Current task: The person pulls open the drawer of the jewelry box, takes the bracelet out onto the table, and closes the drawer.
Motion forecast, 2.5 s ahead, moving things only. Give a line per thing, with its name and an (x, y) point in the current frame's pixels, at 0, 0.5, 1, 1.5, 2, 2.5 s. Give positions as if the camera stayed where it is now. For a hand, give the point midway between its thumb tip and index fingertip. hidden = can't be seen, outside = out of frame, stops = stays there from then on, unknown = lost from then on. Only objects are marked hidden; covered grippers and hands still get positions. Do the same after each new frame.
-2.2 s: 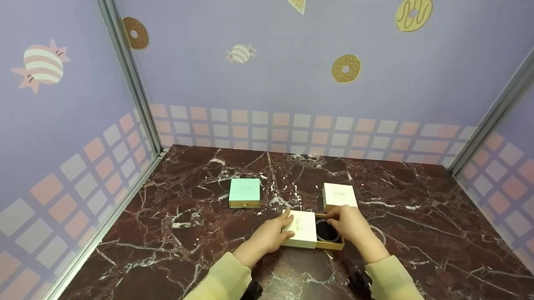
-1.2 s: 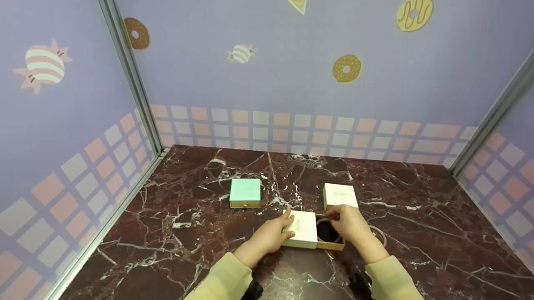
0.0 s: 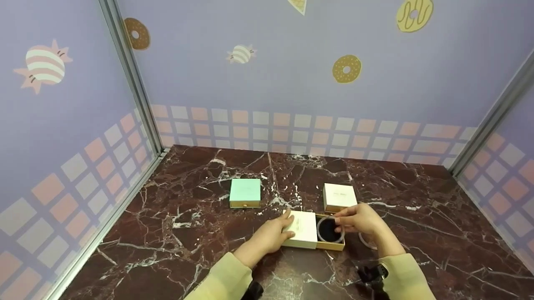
translucent pale bracelet: (330, 230) (331, 230) (332, 229) (336, 227) (351, 224) (365, 223)
right hand: (331, 216) (331, 216) (333, 214) (337, 213) (351, 210) (365, 211)

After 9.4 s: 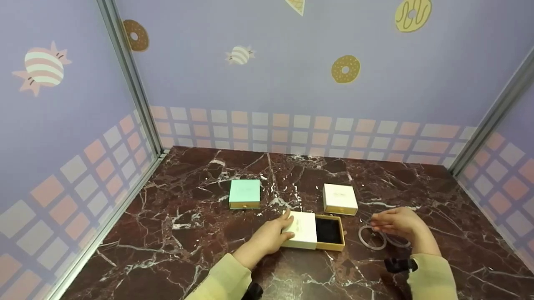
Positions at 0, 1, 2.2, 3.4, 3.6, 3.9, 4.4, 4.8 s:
right hand: (368, 215) (346, 220) (336, 226) (335, 226) (333, 225) (332, 225) stops

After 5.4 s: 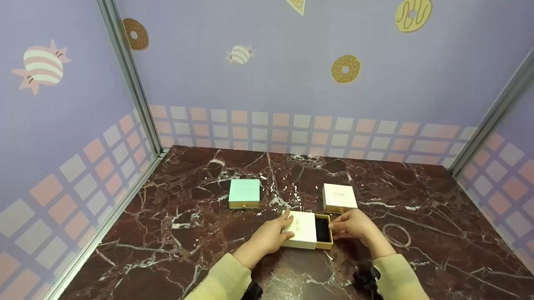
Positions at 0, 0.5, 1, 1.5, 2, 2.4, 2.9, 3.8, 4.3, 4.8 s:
right hand: (325, 225) (322, 224) (319, 224) (317, 224) (314, 224) (312, 223) (311, 223) (312, 223) (314, 213) (311, 216)

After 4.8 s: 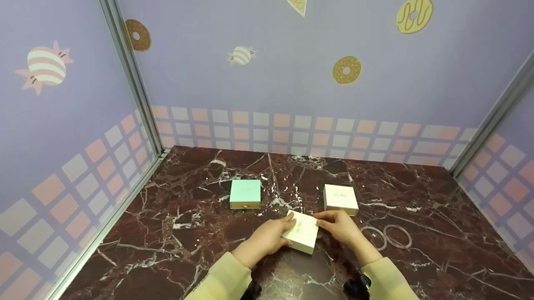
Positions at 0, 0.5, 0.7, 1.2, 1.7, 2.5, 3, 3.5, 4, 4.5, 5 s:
cream jewelry box with drawer: (300, 231) (298, 227) (298, 227) (296, 226) (296, 226) (294, 222) (290, 212) (286, 202) (283, 197) stops
left hand: (292, 228) (281, 218) (278, 216) (275, 216) (278, 213) (278, 212) (274, 202) (270, 192) (266, 190) stops
right hand: (312, 216) (312, 220) (311, 221) (309, 222) (307, 222) (305, 220) (301, 208) (296, 197) (293, 194) stops

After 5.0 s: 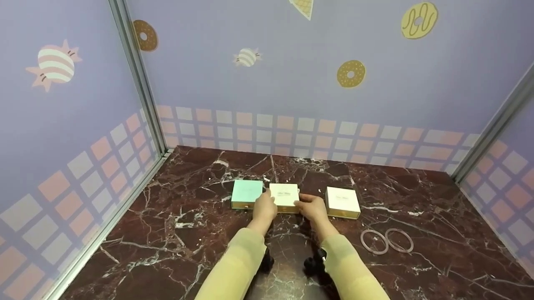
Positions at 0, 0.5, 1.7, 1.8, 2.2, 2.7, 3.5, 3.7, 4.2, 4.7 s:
pinkish-white jewelry box: (343, 203) (343, 203) (343, 203) (341, 202) (341, 202) (334, 207) (329, 215) (327, 219) (321, 227) (312, 233)
left hand: (267, 191) (268, 191) (317, 184) (320, 186) (321, 193) (318, 195) (312, 202) (310, 206) (304, 213) (295, 220)
right hand: (293, 195) (294, 195) (352, 184) (354, 187) (354, 195) (343, 200) (337, 209) (336, 212) (330, 219) (323, 224)

